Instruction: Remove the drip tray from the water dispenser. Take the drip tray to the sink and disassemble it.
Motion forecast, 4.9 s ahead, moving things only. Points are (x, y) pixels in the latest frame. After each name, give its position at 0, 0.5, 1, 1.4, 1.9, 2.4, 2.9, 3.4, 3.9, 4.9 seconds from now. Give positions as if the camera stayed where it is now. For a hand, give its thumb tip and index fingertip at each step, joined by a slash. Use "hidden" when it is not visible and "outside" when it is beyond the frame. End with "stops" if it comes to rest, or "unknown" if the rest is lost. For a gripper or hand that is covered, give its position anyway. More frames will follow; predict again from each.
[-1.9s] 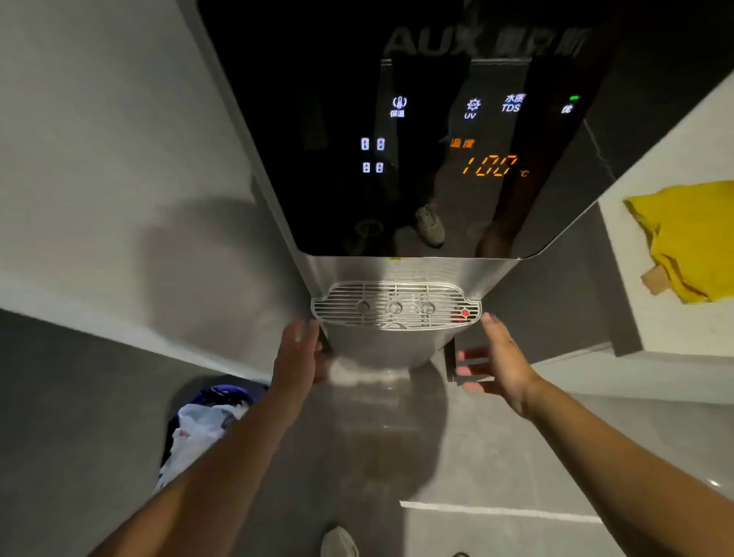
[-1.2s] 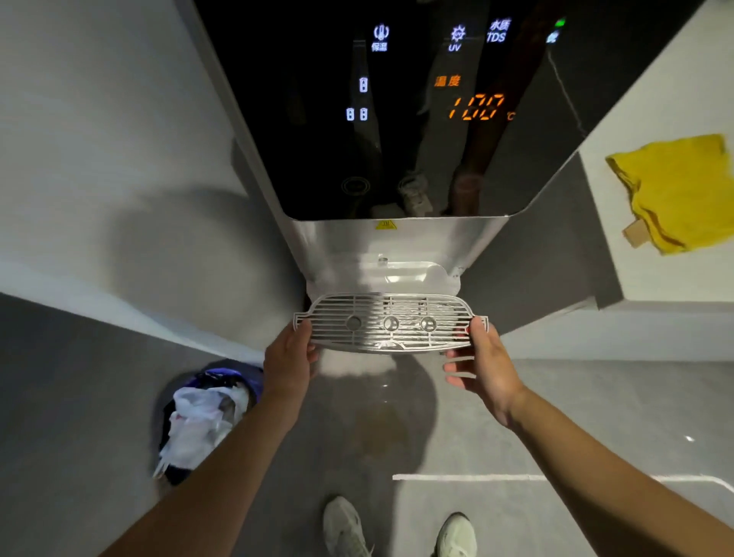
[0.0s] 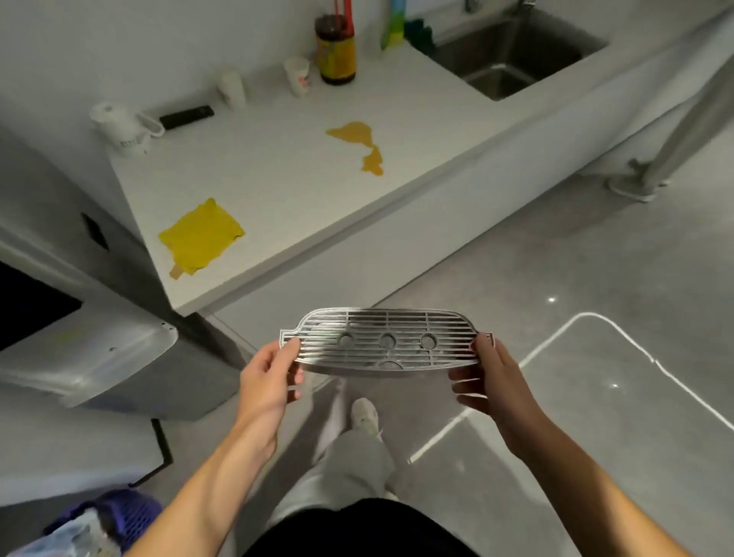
gray drip tray base: (387, 346) (538, 213) (596, 117) (593, 61) (568, 17) (550, 7) (535, 6) (529, 6) (535, 10) (544, 23)
slotted drip tray grid with red float: (387, 340) (545, 199) (607, 101) (602, 43) outside outside outside outside outside outside
left hand: (297, 341)/(302, 349) (463, 189)/(467, 199) (531, 107)/(534, 114) (539, 55)/(538, 70) (522, 15)/(529, 25) (521, 6)/(520, 17) (504, 9)/(508, 14) (496, 14)/(504, 12) (503, 10)/(507, 13) (516, 15)/(514, 28)
right hand: (481, 334)/(460, 351) (622, 223)/(595, 238) (668, 119)/(644, 134) (653, 55)/(633, 69) (613, 2)/(597, 22) outside outside/(541, 2) outside/(532, 4) outside (585, 1)/(590, 1)

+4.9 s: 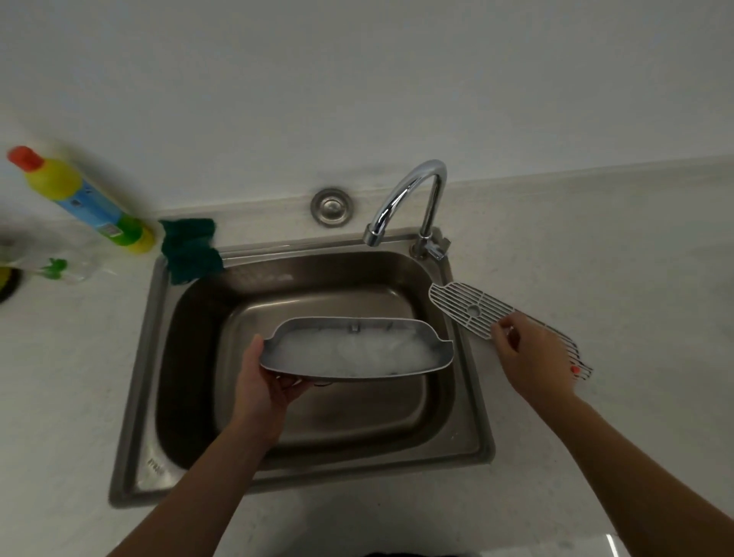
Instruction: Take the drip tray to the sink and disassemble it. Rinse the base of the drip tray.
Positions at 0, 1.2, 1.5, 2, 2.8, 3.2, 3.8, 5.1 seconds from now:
gray drip tray base: (357, 349) (280, 319) (274, 320) (331, 296) (356, 280) (388, 286) (335, 306) (331, 302)
slotted drip tray grid with red float: (509, 328) (497, 320) stops
left hand: (262, 338)/(286, 337) (290, 337)/(273, 299) (234, 310)/(232, 309) (230, 297)/(257, 298) (260, 276)/(289, 277) (303, 275)/(327, 290) (244, 286)/(253, 296) (252, 320)/(255, 300)
right hand: (493, 330)/(496, 340) (408, 348)/(411, 357) (417, 341)/(422, 345) (438, 241)/(448, 248) (455, 256)/(437, 284) (475, 268)/(462, 293) (422, 299)/(411, 325) (411, 275)/(400, 277)

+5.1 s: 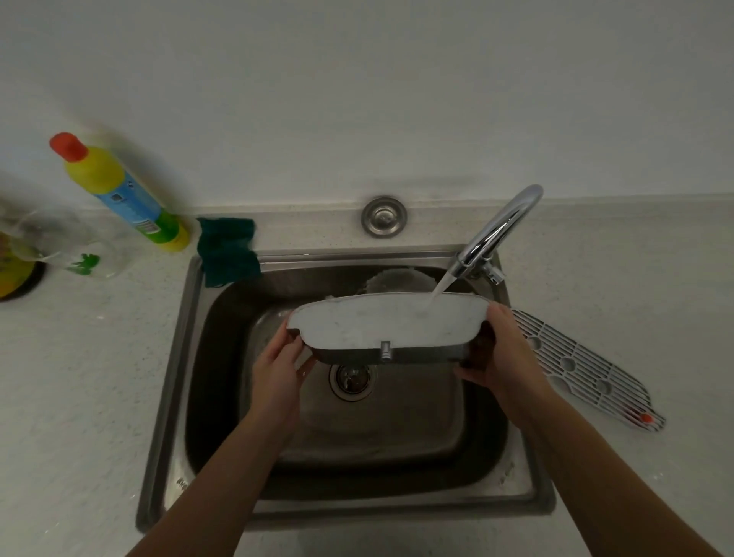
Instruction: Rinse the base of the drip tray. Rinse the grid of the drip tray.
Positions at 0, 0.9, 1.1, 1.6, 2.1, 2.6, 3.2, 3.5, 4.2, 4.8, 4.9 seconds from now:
gray drip tray base: (388, 326) (391, 325) (389, 321) (355, 315) (346, 299) (311, 307) (289, 365) (178, 366) (116, 358) (105, 365) (105, 365)
slotted drip tray grid with red float: (572, 365) (572, 365) (572, 365) (572, 365) (572, 365) (572, 365) (479, 363) (397, 386) (293, 392) (342, 373) (362, 358)
left hand: (298, 339)/(301, 316) (320, 338)/(309, 304) (327, 324)/(331, 310) (332, 320)/(312, 302) (352, 337)/(325, 287) (318, 332)/(282, 294) (252, 381)/(243, 373) (137, 397)/(141, 394) (87, 384)/(101, 395) (256, 357)/(267, 349) (282, 344)/(287, 330)
right hand: (483, 306)/(467, 305) (435, 362)/(451, 283) (428, 365)/(454, 289) (467, 340)/(458, 304) (478, 296)/(467, 285) (495, 319)/(490, 296) (456, 344)/(460, 342) (419, 326)/(419, 314) (380, 384)/(373, 372) (440, 371)/(434, 357) (458, 363)/(452, 351)

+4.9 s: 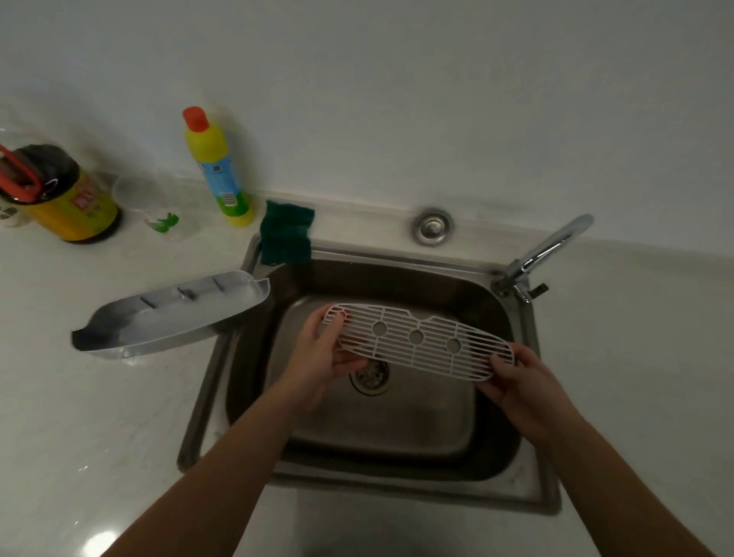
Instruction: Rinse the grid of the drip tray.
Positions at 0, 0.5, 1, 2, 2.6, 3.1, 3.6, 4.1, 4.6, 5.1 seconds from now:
slotted drip tray grid with red float: (417, 339) (474, 303) (474, 299) (460, 312) (448, 297) (443, 292) (450, 306) (478, 295) (526, 316) (483, 300)
left hand: (341, 319)/(345, 308) (373, 303)/(376, 292) (374, 301)/(379, 290) (397, 322)/(396, 313) (397, 312)/(395, 305) (400, 310)/(404, 313) (413, 344)/(419, 316) (363, 282)/(375, 283) (420, 324)/(423, 319) (365, 305)/(372, 302)
right hand: (493, 361)/(489, 350) (545, 286)/(538, 282) (532, 308)/(521, 315) (511, 339)/(505, 321) (493, 331)/(489, 316) (490, 321)/(479, 328) (468, 333)/(465, 322) (529, 316)/(514, 302) (615, 337)/(601, 330) (542, 321)/(535, 317)

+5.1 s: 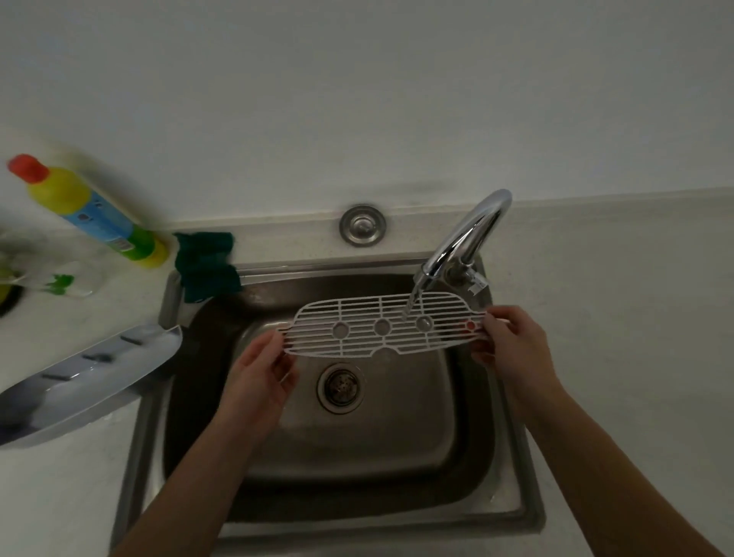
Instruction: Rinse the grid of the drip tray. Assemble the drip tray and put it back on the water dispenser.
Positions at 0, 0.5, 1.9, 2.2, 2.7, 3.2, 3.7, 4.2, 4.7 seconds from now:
slotted drip tray grid with red float: (383, 325) (351, 329) (356, 333) (319, 333) (287, 393) (258, 435) (94, 420) (75, 386) (78, 382)
left hand: (282, 339)/(292, 332) (267, 357)/(280, 354) (263, 351)/(282, 351) (239, 353)/(251, 353) (204, 406)/(214, 414) (145, 481)/(165, 482) outside (1, 461)/outside outside
right hand: (488, 315)/(479, 312) (438, 300)/(432, 295) (463, 312)/(452, 308) (473, 274)/(464, 284) (410, 389)/(407, 391) (363, 419)/(378, 365) (183, 411)/(179, 354) (150, 368)/(158, 327) (156, 362)/(168, 318)

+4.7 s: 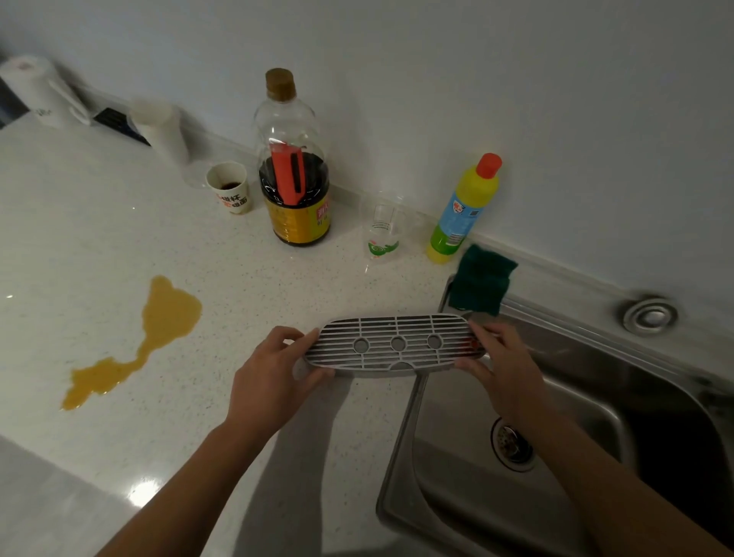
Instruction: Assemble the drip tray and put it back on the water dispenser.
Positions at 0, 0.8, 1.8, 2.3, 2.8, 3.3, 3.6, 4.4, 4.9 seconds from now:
gray drip tray base: (396, 348) (394, 353) (377, 409) outside outside outside outside outside outside
slotted drip tray grid with red float: (397, 343) (395, 347) (378, 402) outside outside outside outside outside outside
left hand: (329, 370)/(317, 332) (315, 340)/(301, 336) (265, 398)/(278, 392) outside outside outside outside outside outside
right hand: (460, 358)/(474, 322) (470, 332)/(474, 329) (476, 415)/(466, 411) (337, 504)/(332, 494) outside outside outside outside outside

